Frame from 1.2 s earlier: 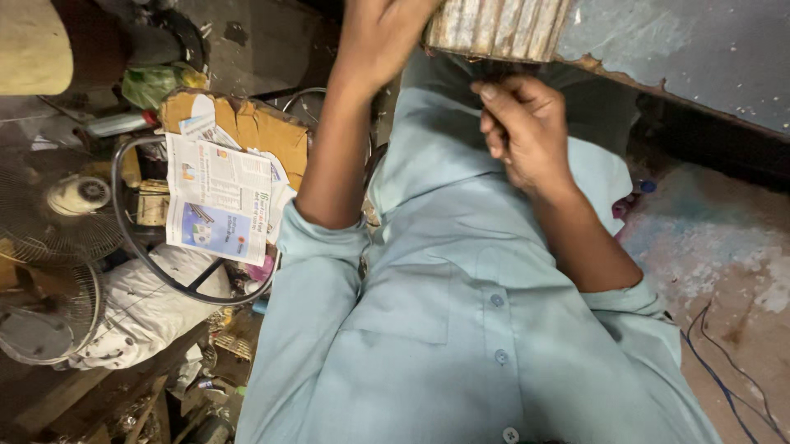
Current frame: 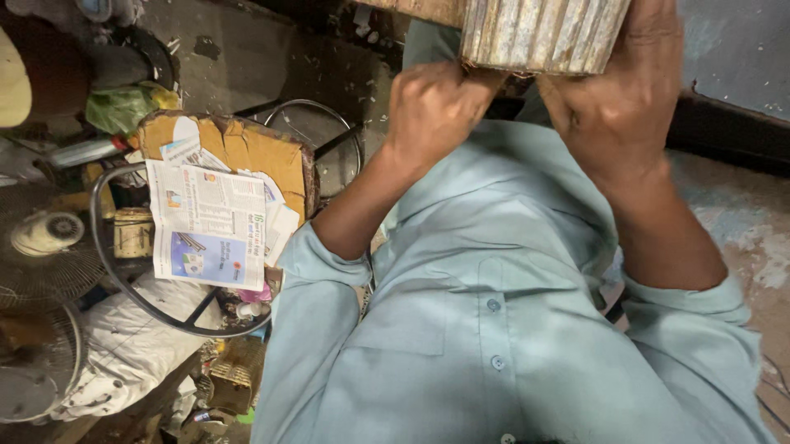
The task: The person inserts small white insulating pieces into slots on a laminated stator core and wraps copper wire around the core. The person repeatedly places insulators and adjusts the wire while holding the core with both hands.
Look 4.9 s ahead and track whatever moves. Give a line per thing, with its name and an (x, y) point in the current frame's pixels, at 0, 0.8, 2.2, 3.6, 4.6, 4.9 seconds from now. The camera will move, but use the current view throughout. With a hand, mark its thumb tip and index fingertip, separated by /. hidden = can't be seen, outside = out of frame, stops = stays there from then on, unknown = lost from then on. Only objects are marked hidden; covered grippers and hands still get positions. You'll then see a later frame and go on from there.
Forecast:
ribbed metal motor stator housing: (543, 22) (537, 18) (523, 31) outside outside outside
left hand: (489, 86)/(481, 89) (482, 81)/(445, 21) (485, 38)/(469, 21) (491, 112)/(498, 89) (457, 92)/(454, 84) (471, 101)/(469, 94)
right hand: (546, 86)/(564, 34) (556, 80)/(638, 29) (548, 26)/(569, 13) (466, 182)/(484, 168) (504, 103)/(504, 86) (510, 92)/(503, 85)

